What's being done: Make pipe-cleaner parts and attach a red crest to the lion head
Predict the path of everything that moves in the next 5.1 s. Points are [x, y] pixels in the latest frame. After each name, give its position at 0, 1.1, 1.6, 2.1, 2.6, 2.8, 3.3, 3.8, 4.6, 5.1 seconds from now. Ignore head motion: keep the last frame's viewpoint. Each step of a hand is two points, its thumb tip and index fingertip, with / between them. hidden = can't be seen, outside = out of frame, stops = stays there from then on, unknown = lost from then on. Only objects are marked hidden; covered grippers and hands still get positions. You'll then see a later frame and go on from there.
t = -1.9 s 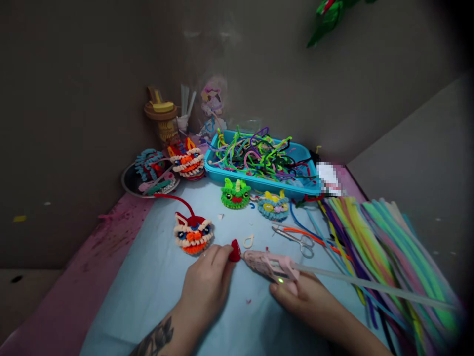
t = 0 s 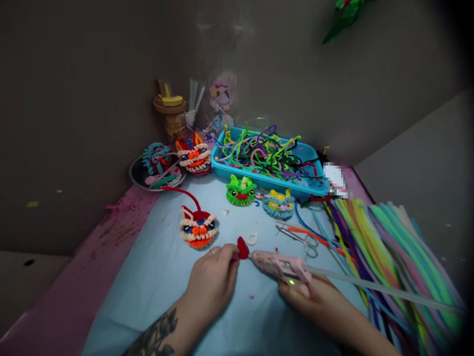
red teardrop pipe-cleaner piece: [243, 248] [249, 242] [251, 243] [250, 254] [249, 257] [249, 256] stops
left hand: [234, 262]/[238, 260] [230, 262]/[242, 253] [233, 248]/[241, 231] [230, 256]/[236, 240] [229, 256]/[231, 244] stops
right hand: [280, 284]/[264, 256] [286, 277]/[269, 248] [289, 278]/[272, 249] [289, 284]/[269, 258] [289, 282]/[269, 252] [290, 281]/[269, 250] [285, 288]/[262, 252] [273, 287]/[255, 255] [279, 292]/[263, 260] [285, 292]/[267, 261]

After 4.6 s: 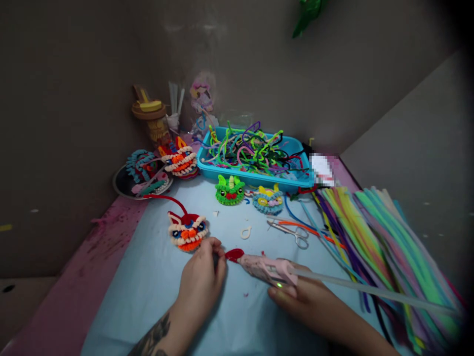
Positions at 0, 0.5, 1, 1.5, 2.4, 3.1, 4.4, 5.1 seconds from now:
pink hot glue gun: [273, 271] [277, 270] [279, 266] [277, 261] [261, 266] [246, 271] [101, 264] [101, 264]
left hand: [219, 258]/[220, 248] [220, 256]/[220, 248] [221, 257]/[220, 249] [219, 258]/[220, 251] [220, 256]/[220, 249] [244, 353]/[237, 303] [115, 215]/[121, 214] [109, 195]/[119, 193]
right hand: [270, 288]/[254, 259] [276, 288]/[257, 259] [275, 283]/[258, 255] [273, 277]/[257, 247] unknown

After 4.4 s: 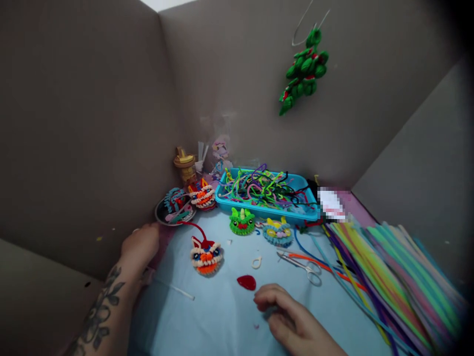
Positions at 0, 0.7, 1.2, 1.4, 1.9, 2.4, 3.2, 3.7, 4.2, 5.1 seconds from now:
small white pipe-cleaner loop: [256, 262] [256, 262] [256, 262] [256, 262] [257, 262] [260, 265] [259, 280] [255, 302] [249, 277] [251, 278]
left hand: [158, 234]/[160, 235] [157, 219]/[162, 218] [140, 292]/[131, 293] unknown
right hand: [267, 318]/[256, 307] [267, 309]/[258, 301] [283, 279]/[278, 280] [273, 277]/[266, 279] [264, 259]/[259, 253] [268, 261]/[265, 265] [260, 278]/[258, 282] [260, 300]/[257, 302] [275, 282]/[274, 285] [273, 286]/[270, 289]

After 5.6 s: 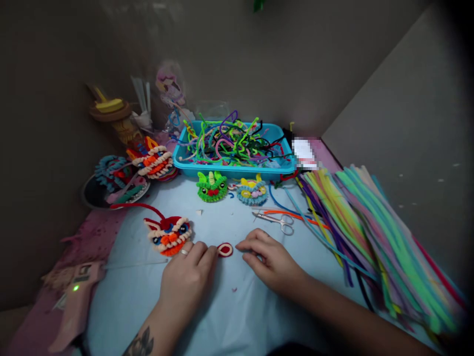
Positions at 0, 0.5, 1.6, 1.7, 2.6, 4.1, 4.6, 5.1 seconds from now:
small white pipe-cleaner loop: [225, 249] [224, 250] [224, 251] [224, 251] [222, 252] [224, 259] stops
left hand: [213, 256]/[216, 251] [200, 265]/[208, 255] [196, 269]/[217, 252] [194, 269]/[215, 252] [198, 271]/[196, 265] [225, 290]/[228, 268] [226, 288]/[227, 267] [211, 290]/[219, 283]
right hand: [247, 255]/[235, 249] [245, 259]/[232, 251] [244, 261]/[228, 251] [244, 261]/[227, 251] [243, 259]/[225, 242] [239, 262]/[218, 254] stops

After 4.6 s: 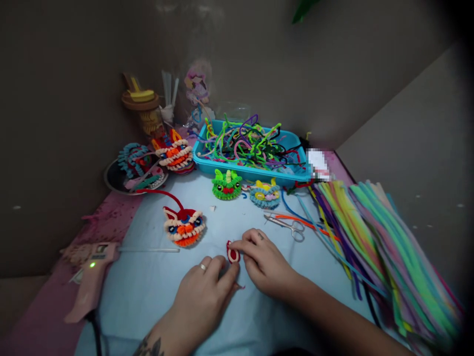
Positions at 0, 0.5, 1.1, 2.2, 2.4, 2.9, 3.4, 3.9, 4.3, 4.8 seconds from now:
left hand: [236, 283]/[238, 263] [223, 282]/[232, 276] [232, 283]/[238, 275] [201, 269]/[195, 263] [215, 274]/[221, 273] [213, 269]/[213, 275] [204, 270]/[215, 272] [204, 271]/[202, 278] [189, 259]/[193, 261] [220, 282]/[230, 283]
right hand: [249, 258]/[229, 249] [251, 257]/[230, 248] [250, 257]/[230, 250] [259, 246]/[253, 239] [256, 251]/[246, 250] [252, 264]/[239, 267] [252, 256]/[241, 260] [289, 223]/[287, 222] [282, 226]/[280, 221] [238, 290]/[227, 279]

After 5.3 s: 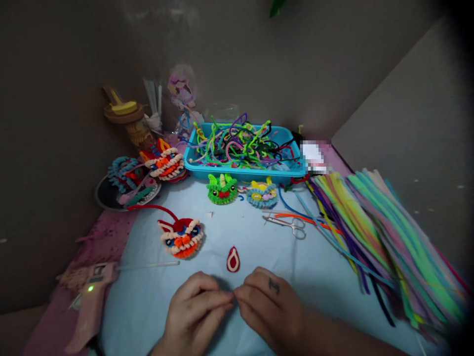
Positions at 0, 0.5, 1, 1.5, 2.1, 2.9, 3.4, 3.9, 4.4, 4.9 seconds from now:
pink hot glue gun: [94, 280] [94, 280] [94, 280] [94, 280] [94, 280] [94, 280] [111, 282] [127, 283] [299, 246] [252, 215]
left hand: [225, 300]/[235, 299] [215, 304]/[220, 299] [239, 308]/[236, 306] [239, 303]/[235, 302] [240, 302]/[234, 301] [185, 325]/[193, 326] unknown
right hand: [242, 307]/[237, 317] [263, 256]/[260, 265] [255, 267]/[241, 272] [255, 263]/[243, 266] [254, 267]/[239, 268] [254, 255]/[247, 251] [252, 268]/[243, 268] [227, 334]/[215, 324] [290, 283]/[279, 284] [241, 247]/[243, 254]

